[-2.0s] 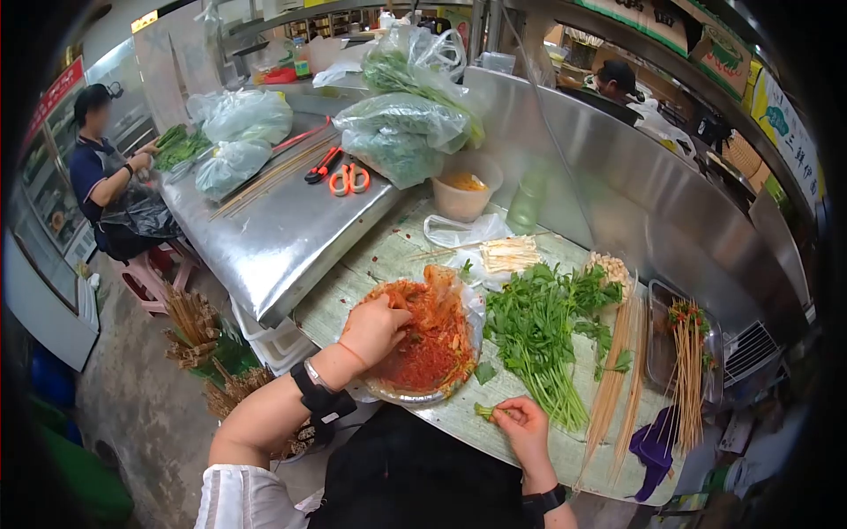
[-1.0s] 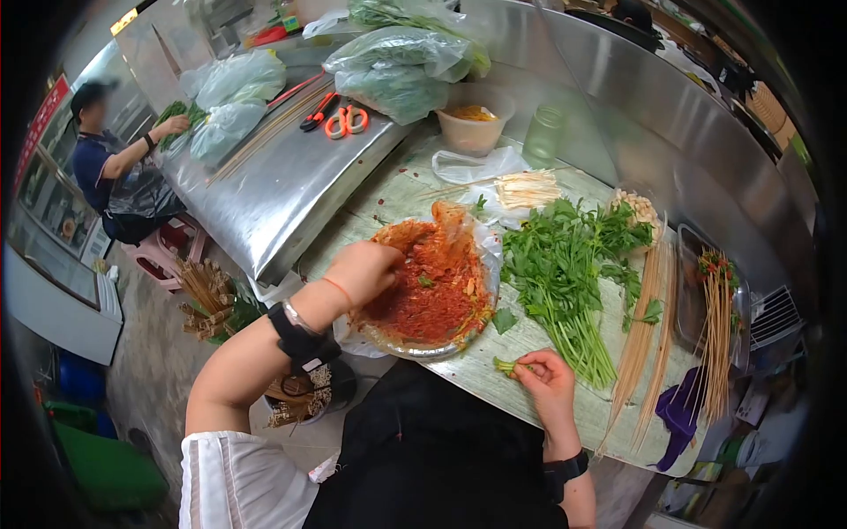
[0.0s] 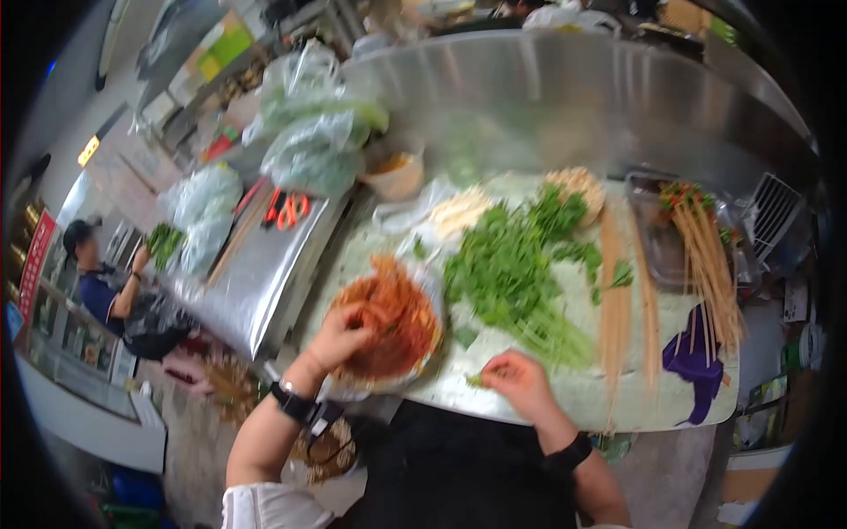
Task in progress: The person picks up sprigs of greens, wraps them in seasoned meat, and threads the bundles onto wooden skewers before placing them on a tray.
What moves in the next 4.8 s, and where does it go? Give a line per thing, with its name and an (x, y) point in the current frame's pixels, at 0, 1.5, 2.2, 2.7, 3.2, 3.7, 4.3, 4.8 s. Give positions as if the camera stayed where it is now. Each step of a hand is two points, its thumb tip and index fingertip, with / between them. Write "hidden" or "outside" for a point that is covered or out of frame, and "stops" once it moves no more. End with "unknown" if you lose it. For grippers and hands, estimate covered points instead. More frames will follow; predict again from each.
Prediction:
small folded green sprig: (475, 381) (416, 341) (416, 329) (394, 311) (356, 298) (393, 312) (408, 328) (399, 320)
piece of red seasoned meat: (373, 317) (382, 350) (392, 333) (374, 322) (345, 312) (378, 326) (391, 343) (386, 334)
pair of wooden skewers: hidden hidden (643, 302) (614, 250) (470, 318) (447, 370) (476, 322) (480, 344)
left hand: (372, 334)/(383, 324) (380, 359)/(394, 341) (388, 344)/(396, 326) (378, 324)/(379, 311) (342, 319)/(343, 304) (378, 332)/(379, 311) (385, 351)/(392, 332) (382, 344)/(386, 320)
right hand: (485, 378)/(487, 373) (400, 348)/(402, 341) (635, 297)/(642, 301) (581, 275)/(582, 271) (500, 304)/(503, 296) (418, 353)/(406, 365) (445, 297)/(438, 328) (436, 330)/(435, 340)

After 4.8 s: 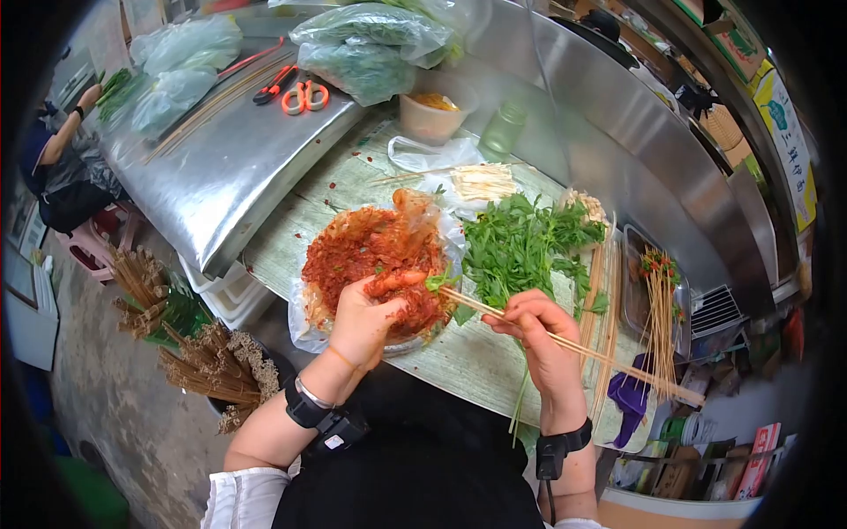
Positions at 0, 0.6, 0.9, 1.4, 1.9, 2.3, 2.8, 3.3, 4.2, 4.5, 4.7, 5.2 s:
small folded green sprig: (438, 282) (442, 282) (437, 270) (438, 266) (445, 271) (563, 218) (669, 260) hidden hidden hidden hidden hidden
piece of red seasoned meat: (416, 294) (420, 302) (418, 291) (418, 289) (417, 289) (565, 208) (664, 262) hidden hidden hidden hidden hidden
pair of wooden skewers: (566, 344) (544, 349) (537, 360) (519, 400) (488, 429) (631, 328) (665, 321) hidden hidden hidden hidden hidden
leafy green sprig: hidden hidden hidden hidden hidden hidden hidden (525, 310) (545, 318) (524, 342) (515, 341) (494, 337)
left hand: (408, 304)/(419, 276) (412, 297)/(424, 281) (418, 301)/(420, 274) (410, 292)/(419, 273) (413, 296)/(417, 282) (387, 261)/(386, 234) (393, 265)/(398, 243) (391, 277)/(398, 253) (394, 284)/(404, 258) (502, 354)/(511, 334) (495, 348)/(503, 330) (465, 338)/(479, 322)
right hand: (520, 316)/(503, 324) (515, 322)/(493, 328) (509, 320)/(489, 323) (473, 329)/(467, 315) (436, 311)/(437, 296) (638, 341)/(627, 330) (677, 318)/(672, 310) (535, 308)/(535, 310) (573, 305)/(564, 299) (536, 334)/(535, 322) (530, 334)/(533, 322) (518, 346)/(521, 324)

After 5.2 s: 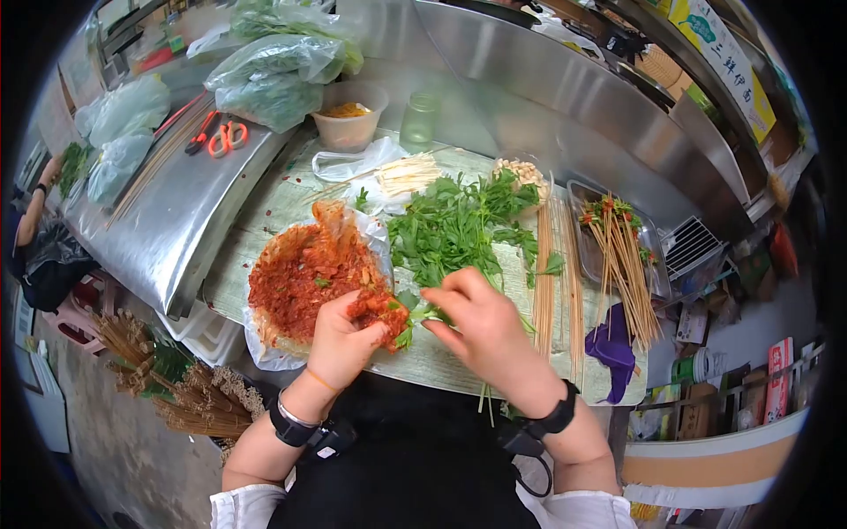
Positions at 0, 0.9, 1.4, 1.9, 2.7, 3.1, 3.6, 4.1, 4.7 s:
leafy green sprig: (414, 317) (426, 354) (427, 352) (429, 354) (429, 355) (429, 355) (428, 358) (364, 324) (367, 290)
piece of red seasoned meat: hidden hidden hidden hidden (306, 265) (314, 277) (318, 278) (332, 292) (343, 297)
left hand: (388, 323)/(397, 306) (305, 308)/(302, 299) (327, 330)/(331, 315) (282, 289)/(287, 280) (305, 271)/(309, 268) (314, 290)/(329, 278) (315, 285)/(328, 274) (331, 284)/(342, 281) (339, 304)/(350, 284)
right hand: (441, 321)/(435, 299) (441, 346)/(443, 338) (441, 345)/(444, 339) (443, 346)/(446, 340) (443, 346)/(445, 340) (443, 348)/(446, 343) (441, 350)/(444, 341) (391, 317)/(391, 308) (474, 276)/(474, 270)

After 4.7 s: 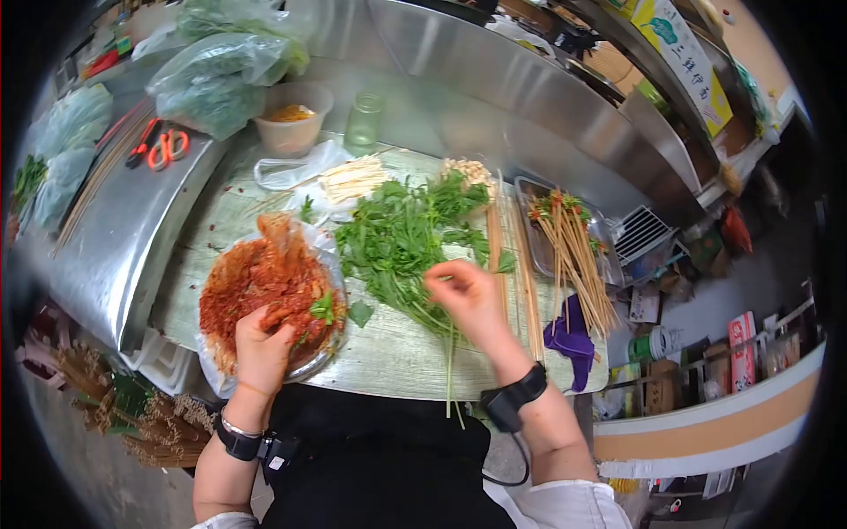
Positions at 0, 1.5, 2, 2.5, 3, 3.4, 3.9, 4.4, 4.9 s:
leafy green sprig: (322, 308) (269, 280) (281, 288) (305, 294) (309, 295) (292, 273) (307, 310) (309, 305) (304, 304)
piece of red seasoned meat: (298, 317) (258, 294) (272, 302) (285, 308) (285, 309) (278, 298) (291, 323) stops
pair of wooden skewers: hidden (649, 385) (645, 364) (521, 300) (547, 245) (408, 291) (403, 270) (431, 263) (434, 266)
left hand: (294, 325)/(304, 303) (254, 299)/(244, 275) (265, 306)/(262, 286) (280, 318)/(283, 296) (285, 313)/(288, 295) (271, 303)/(267, 281) (281, 331)/(287, 308) (287, 334)/(290, 304) (281, 319)/(291, 305)
right hand: (430, 284)/(430, 278) (651, 386)/(641, 384) (642, 367)/(634, 367) (520, 291)/(529, 293) (533, 266)/(526, 275) (389, 297)/(379, 290) (396, 247)/(375, 260) (392, 254)/(377, 271) (392, 254)/(375, 269)

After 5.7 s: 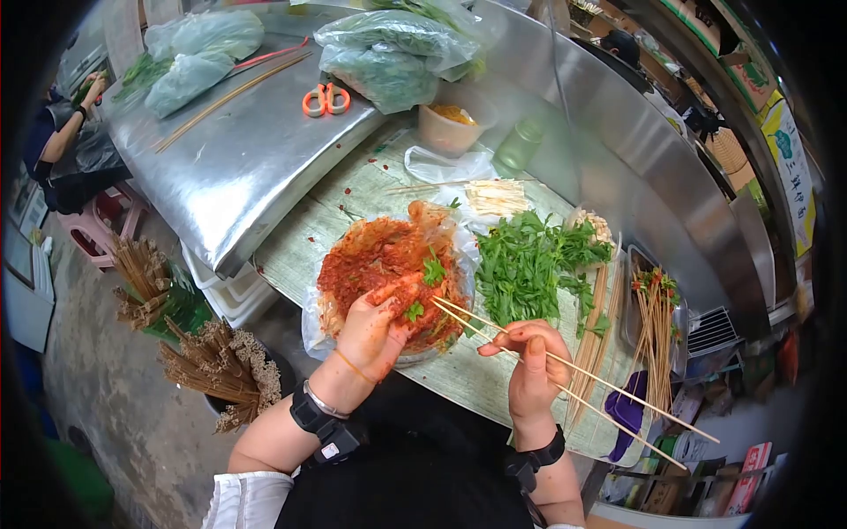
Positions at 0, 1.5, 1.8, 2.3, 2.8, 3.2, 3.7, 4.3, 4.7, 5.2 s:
leafy green sprig: (433, 272) (670, 281) hidden hidden hidden hidden hidden hidden hidden hidden
piece of red seasoned meat: (418, 294) (664, 284) hidden hidden hidden hidden hidden hidden hidden hidden
pair of wooden skewers: (569, 376) (670, 336) hidden hidden hidden hidden hidden hidden hidden hidden
long green stalk: hidden hidden hidden (537, 373) (552, 345) (550, 338) (551, 348) stops
left hand: (406, 287)/(417, 273) (401, 282)/(398, 252) (406, 280)/(405, 261) (413, 294)/(418, 273) stops
right hand: (538, 340)/(516, 335) (687, 334)/(683, 324) (665, 319)/(659, 315) (522, 329)/(527, 327) (570, 305)/(572, 290) (549, 307)/(557, 298) (583, 294)/(576, 293) (580, 302)/(578, 302) (589, 300)/(599, 295) (584, 301)/(584, 298)

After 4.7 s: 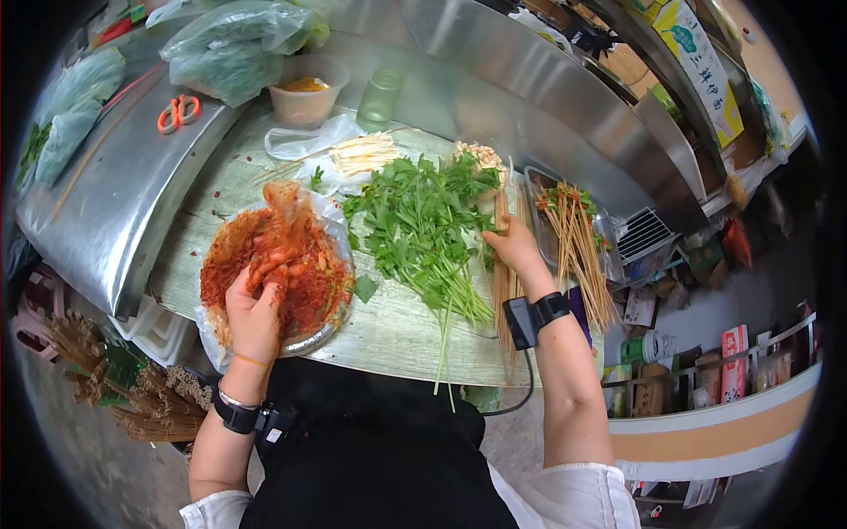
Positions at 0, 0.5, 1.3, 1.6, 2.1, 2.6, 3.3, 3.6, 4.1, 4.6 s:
dark leafy green sprig: (487, 247) (475, 236) (396, 294) (364, 302) (354, 295) (335, 291) (370, 322) (368, 325) stops
left hand: (278, 282)/(282, 256) (277, 281)/(282, 255) (285, 289)/(294, 265) (344, 318)/(346, 296) (338, 316)/(346, 299) (321, 311)/(320, 288) (233, 285)/(234, 276) (247, 275)/(245, 274) (256, 280)/(253, 271) (264, 273)/(287, 259)
right hand: (486, 230)/(497, 222) (478, 233)/(478, 230) (430, 282)/(407, 278) (384, 302)/(381, 291) (365, 305)/(368, 297) (342, 318)/(339, 282) (382, 325)/(384, 317) stops

